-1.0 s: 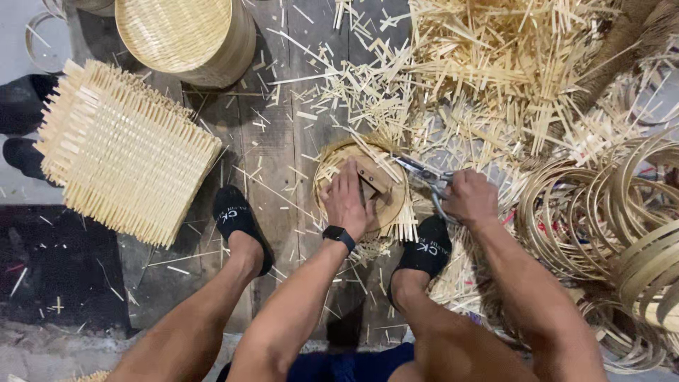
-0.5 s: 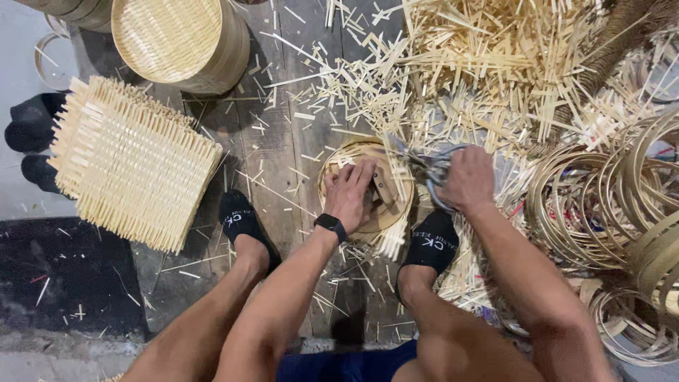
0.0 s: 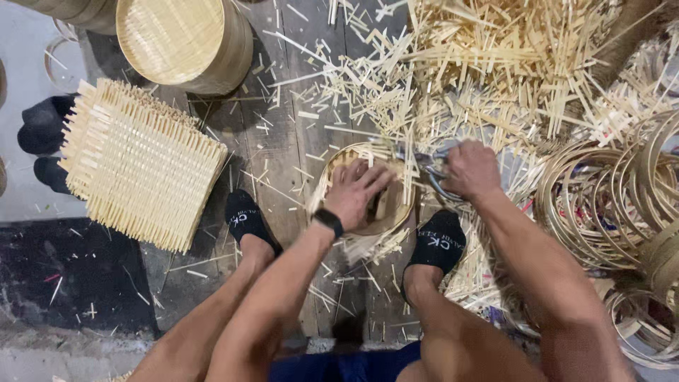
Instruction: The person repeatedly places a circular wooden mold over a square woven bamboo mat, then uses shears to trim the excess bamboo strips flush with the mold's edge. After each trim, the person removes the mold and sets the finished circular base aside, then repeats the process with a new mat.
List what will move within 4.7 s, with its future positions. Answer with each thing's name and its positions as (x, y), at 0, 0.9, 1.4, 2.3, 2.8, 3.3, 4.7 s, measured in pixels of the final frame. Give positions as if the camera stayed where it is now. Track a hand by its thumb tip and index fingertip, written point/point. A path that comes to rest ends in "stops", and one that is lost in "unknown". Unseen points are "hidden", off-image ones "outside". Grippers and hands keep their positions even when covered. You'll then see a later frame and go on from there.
metal shears: (430, 164) (433, 162) (424, 159) (411, 158) (417, 163) (427, 157) (490, 141)
left hand: (367, 216)/(395, 170) (359, 224)/(381, 169) (386, 213)/(359, 166) (387, 220)/(381, 173) (364, 236)/(387, 205) (375, 231)/(386, 224) (327, 193)/(326, 194)
right hand: (444, 169)/(461, 159) (444, 168)/(465, 161) (441, 173)/(462, 155) (430, 175)/(452, 160) (434, 169)/(447, 156) (442, 166)/(454, 159) (412, 203)/(417, 201)

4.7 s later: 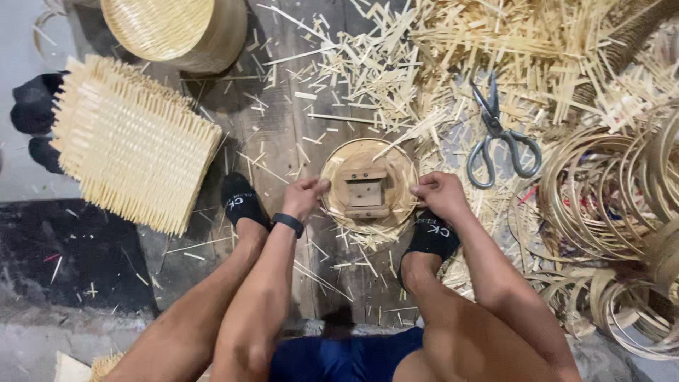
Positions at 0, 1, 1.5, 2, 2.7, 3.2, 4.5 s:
round wooden mold: (368, 187) (363, 159) (401, 159) (442, 183) (430, 191) (428, 187) (362, 149)
round woven bamboo base: (368, 188) (355, 161) (354, 151) (326, 151) outside outside outside
square woven bamboo mat: (135, 144) (135, 144) (135, 144) (135, 144) (135, 144) (135, 144) (23, 121)
left hand: (326, 177)/(324, 178) (334, 194)/(335, 189) (326, 153)/(329, 148) (381, 170)/(367, 144) (189, 40)/(194, 21) (193, 39)/(195, 18) (96, 159)/(64, 146)
right hand: (413, 188)/(418, 186) (408, 178)/(420, 169) (414, 185)/(427, 141) (487, 202)/(455, 177) (464, 205)/(444, 176) (460, 198)/(444, 175) (426, 165)/(416, 168)

